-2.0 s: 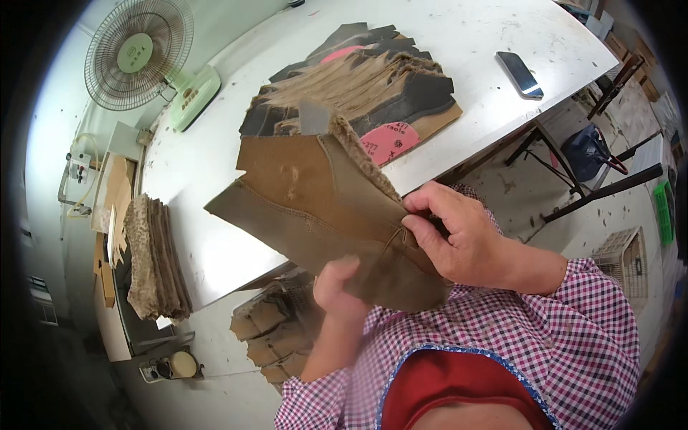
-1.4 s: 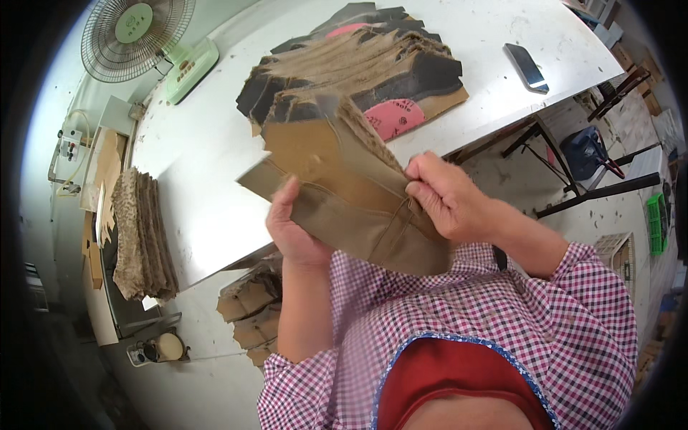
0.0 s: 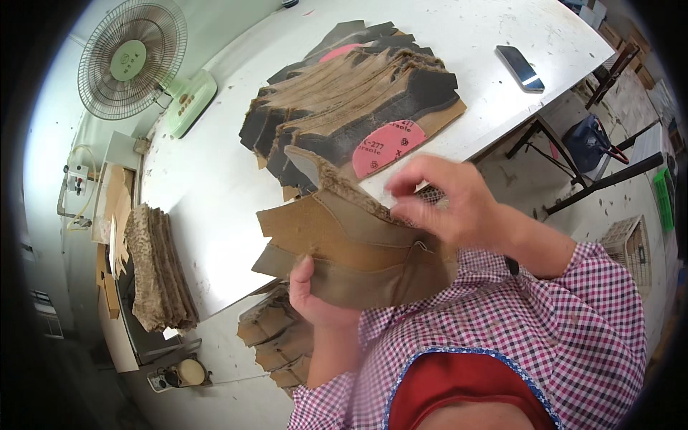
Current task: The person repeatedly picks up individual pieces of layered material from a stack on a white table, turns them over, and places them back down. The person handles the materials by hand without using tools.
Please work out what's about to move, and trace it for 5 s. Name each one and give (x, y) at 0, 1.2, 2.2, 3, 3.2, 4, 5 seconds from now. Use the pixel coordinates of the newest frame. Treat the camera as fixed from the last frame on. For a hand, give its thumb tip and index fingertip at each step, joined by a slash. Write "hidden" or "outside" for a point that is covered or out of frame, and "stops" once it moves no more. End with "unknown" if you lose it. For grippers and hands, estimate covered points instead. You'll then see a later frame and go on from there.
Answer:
brown leather boot upper with fur lining: (355, 245) (354, 249) (363, 180) (348, 207) (341, 223) (309, 204) (322, 211)
left hand: (299, 263)/(311, 220) (330, 272)/(345, 224) (425, 279)/(424, 247) (384, 298)/(378, 240) (369, 286)/(357, 233) (362, 277)/(344, 230) (365, 280)/(350, 231)
right hand: (394, 208)/(395, 183) (400, 244)/(405, 229) (376, 69)/(356, 78) (383, 187)/(378, 189) (383, 163)/(382, 167) (418, 244)/(418, 219) (421, 254)/(421, 242)

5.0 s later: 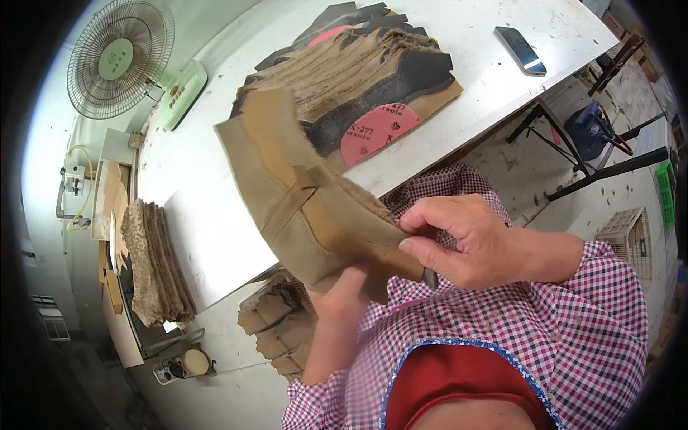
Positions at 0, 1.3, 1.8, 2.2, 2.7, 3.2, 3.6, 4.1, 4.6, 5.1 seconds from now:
brown leather boot upper with fur lining: (308, 201) (284, 169) (279, 162) (311, 156) (307, 163) (329, 160) (336, 161) (356, 163) (274, 195) (210, 141)
left hand: (355, 272)/(340, 221) (381, 249)/(359, 216) (388, 245)/(375, 220) (394, 250)/(379, 216) (396, 243)/(386, 218) (407, 245)/(392, 217) (410, 245)/(398, 219) (419, 246)/(408, 227) (326, 234)/(308, 210) (283, 206)/(273, 195)
right hand: (412, 248)/(413, 235) (401, 244)/(413, 229) (408, 235)/(418, 223) (405, 243)/(410, 222) (395, 232)/(403, 206) (399, 217)/(410, 200) (393, 197)/(403, 182) (389, 112)/(396, 110) (383, 220)/(391, 205) (369, 225)/(388, 224)

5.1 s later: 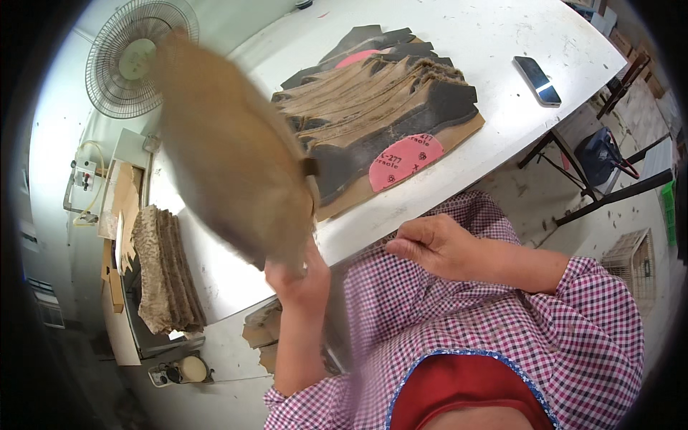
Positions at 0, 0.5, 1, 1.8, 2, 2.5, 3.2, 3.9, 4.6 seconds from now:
brown leather boot upper with fur lining: (239, 161) (371, 197) (361, 213) (387, 192) (389, 191) (385, 192) (383, 186) (369, 194) (366, 201)
left hand: (309, 230)/(300, 219) (364, 244)/(346, 217) (288, 234)/(291, 237) (293, 229)/(279, 202) (363, 200)/(355, 167) unknown
right hand: (393, 252)/(409, 251) (351, 217)/(337, 195) (367, 232)/(351, 203) (357, 250)/(345, 199) (388, 218)/(377, 196) (432, 150)/(439, 128) (439, 137)/(440, 131) (431, 132)/(435, 128) (419, 176)/(414, 120)

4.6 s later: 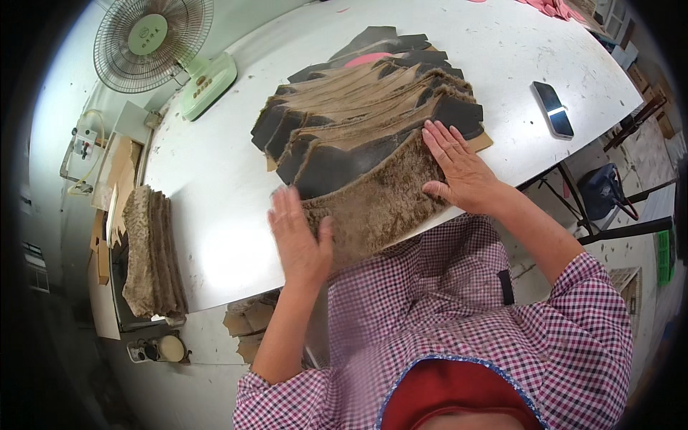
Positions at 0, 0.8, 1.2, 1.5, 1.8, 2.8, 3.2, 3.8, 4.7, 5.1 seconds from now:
brown leather boot upper with fur lining: (371, 206) (421, 130) (354, 188) (347, 186) (351, 176) (212, 226) (211, 233) stops
brown leather boot upper: (478, 142) (478, 142) (478, 142) (478, 142) (478, 142) (478, 142) (478, 142) (387, 161) (354, 220) (357, 231)
brown fur lining with dark backing: (378, 150) (378, 150) (378, 150) (378, 150) (378, 150) (378, 150) (385, 147) (431, 198) (395, 166) (417, 198)
left hand: (321, 219)/(295, 188) (363, 236)/(438, 217) (313, 216)/(330, 182) (305, 217)/(329, 182) (296, 224)/(333, 190) (194, 209)/(183, 212) (321, 166)/(311, 162) (378, 170)/(376, 161) (353, 230)/(362, 204) (337, 269)/(357, 226)
right hand: (424, 187)/(427, 131) (492, 124)/(465, 96) (426, 178)/(396, 168) (422, 168)/(397, 161) (431, 154)/(410, 140) (399, 219)/(388, 211) (388, 158)/(392, 160) (443, 195)/(431, 181) (431, 211)/(426, 185) (426, 193)/(417, 194)

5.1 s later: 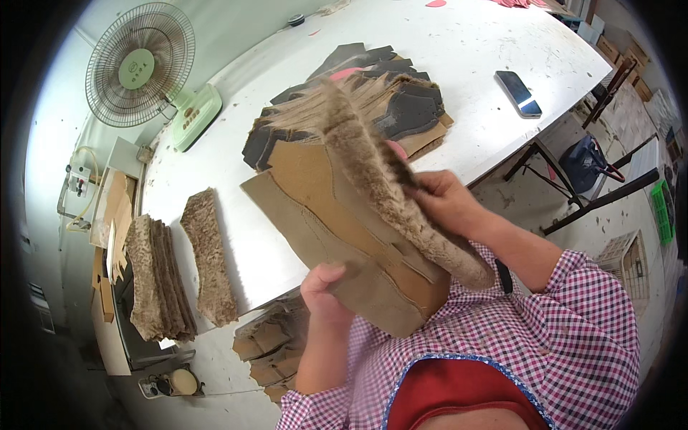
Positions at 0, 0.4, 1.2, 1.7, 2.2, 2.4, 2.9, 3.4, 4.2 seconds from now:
brown leather boot upper: (344, 236) (353, 240) (339, 240) (343, 237) (355, 245) (356, 250) (360, 264) (377, 267) (350, 278)
brown fur lining with dark backing: (398, 199) (394, 209) (377, 184) (383, 191) (379, 203) (388, 209) (399, 205) (408, 237) (359, 224)
left hand: (329, 272)/(343, 231) (344, 267)/(355, 227) (347, 282)/(358, 235) (364, 283)/(369, 237) (294, 229)/(312, 202) (304, 240)/(322, 211) (314, 272)/(328, 232) (322, 268)/(336, 232) (299, 288)/(311, 244)
right hand: (403, 192)/(395, 194) (384, 222)/(378, 222) (412, 244)/(412, 230) (419, 238)/(419, 231) (413, 244)/(414, 233) (414, 214)/(399, 197) (381, 175)/(369, 170) (348, 221)/(343, 220) (394, 272)/(397, 254)

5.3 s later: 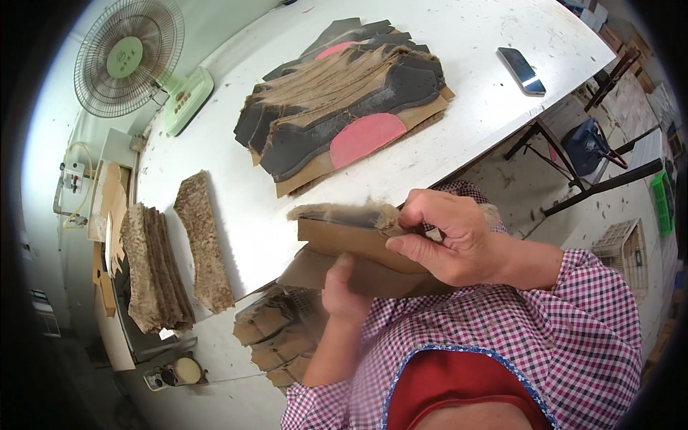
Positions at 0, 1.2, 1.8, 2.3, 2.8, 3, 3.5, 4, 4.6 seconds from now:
brown leather boot upper: (360, 258) (339, 197) (336, 209) (311, 230) (309, 215) (310, 209) (313, 205) (305, 188) (327, 178)
brown fur lining with dark backing: (371, 216) (417, 195) (381, 186) (362, 191) (361, 187) (360, 188) (363, 188) (369, 187) (376, 168)
left hand: (339, 259)/(354, 225) (397, 275)/(392, 238) (381, 298)/(376, 238) (358, 281)/(345, 233) (363, 283)/(345, 229) (363, 282)/(346, 231) (373, 248)/(345, 216) (389, 252)/(361, 221) (401, 251)/(382, 224)
right hand: (395, 242)/(407, 228) (391, 172)/(376, 190) (375, 178)/(370, 186) (418, 140)/(412, 146) (406, 237)/(408, 213) (414, 244)/(416, 226) (417, 243)/(420, 231) (410, 241)/(415, 227) (411, 227)/(409, 215)

